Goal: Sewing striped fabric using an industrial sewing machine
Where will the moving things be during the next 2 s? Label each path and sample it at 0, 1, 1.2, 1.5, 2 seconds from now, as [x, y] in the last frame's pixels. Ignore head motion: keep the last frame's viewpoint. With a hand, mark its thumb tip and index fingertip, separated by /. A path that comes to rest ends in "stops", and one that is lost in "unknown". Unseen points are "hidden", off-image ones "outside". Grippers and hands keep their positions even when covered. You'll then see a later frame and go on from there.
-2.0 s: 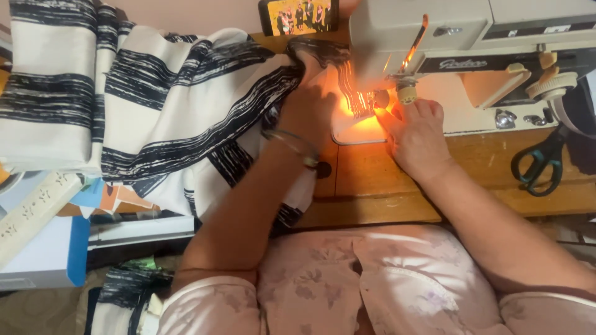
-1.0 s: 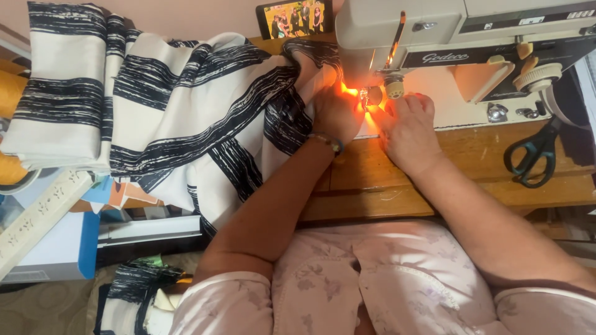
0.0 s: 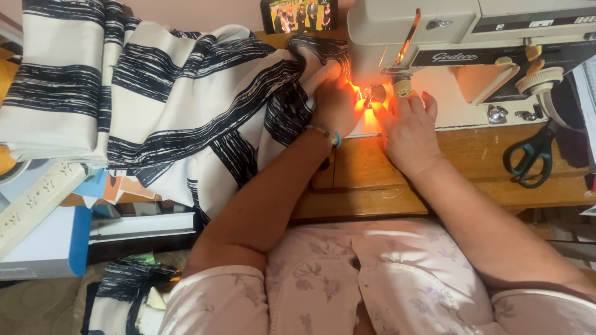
left hand: [363, 104]/[353, 107] [349, 96]/[345, 85] [356, 99]/[347, 82] [355, 97]/[348, 81] [361, 100]/[350, 85]
right hand: [385, 125]/[378, 111] [371, 136]/[376, 121] [370, 125]/[374, 107] [376, 127]/[376, 106] [375, 116]/[383, 108]

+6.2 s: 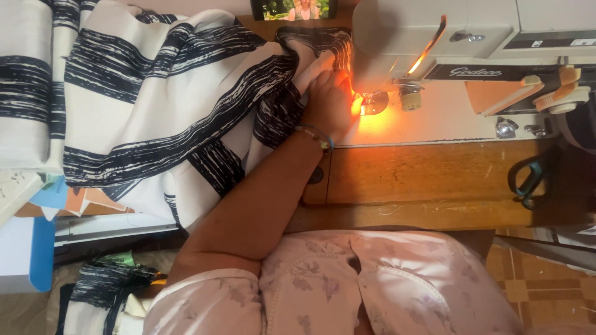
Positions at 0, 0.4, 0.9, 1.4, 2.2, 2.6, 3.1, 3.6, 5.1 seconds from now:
loose black-and-white striped fabric: [200, 107] [198, 108] [199, 109] [203, 117] [233, 130] [232, 133] [230, 128] stops
left hand: [357, 98]/[349, 83] [356, 96]/[348, 76] [354, 93]/[347, 84] [330, 143]/[325, 134] [375, 236]/[396, 229] [362, 136]/[352, 136] [375, 142]/[371, 123] [371, 149]/[370, 117] [371, 142]/[373, 127]

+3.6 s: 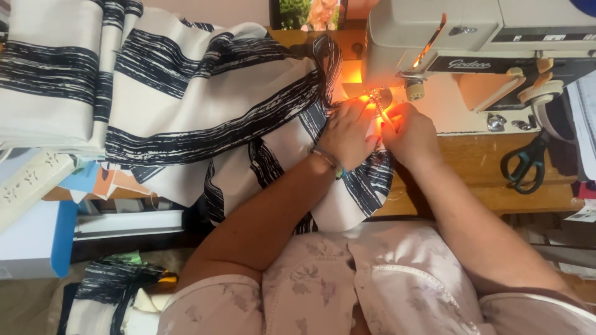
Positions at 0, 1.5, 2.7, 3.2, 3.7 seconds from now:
right hand: [384, 124]/[393, 116] [378, 145]/[380, 145] [500, 183]/[517, 196] unknown

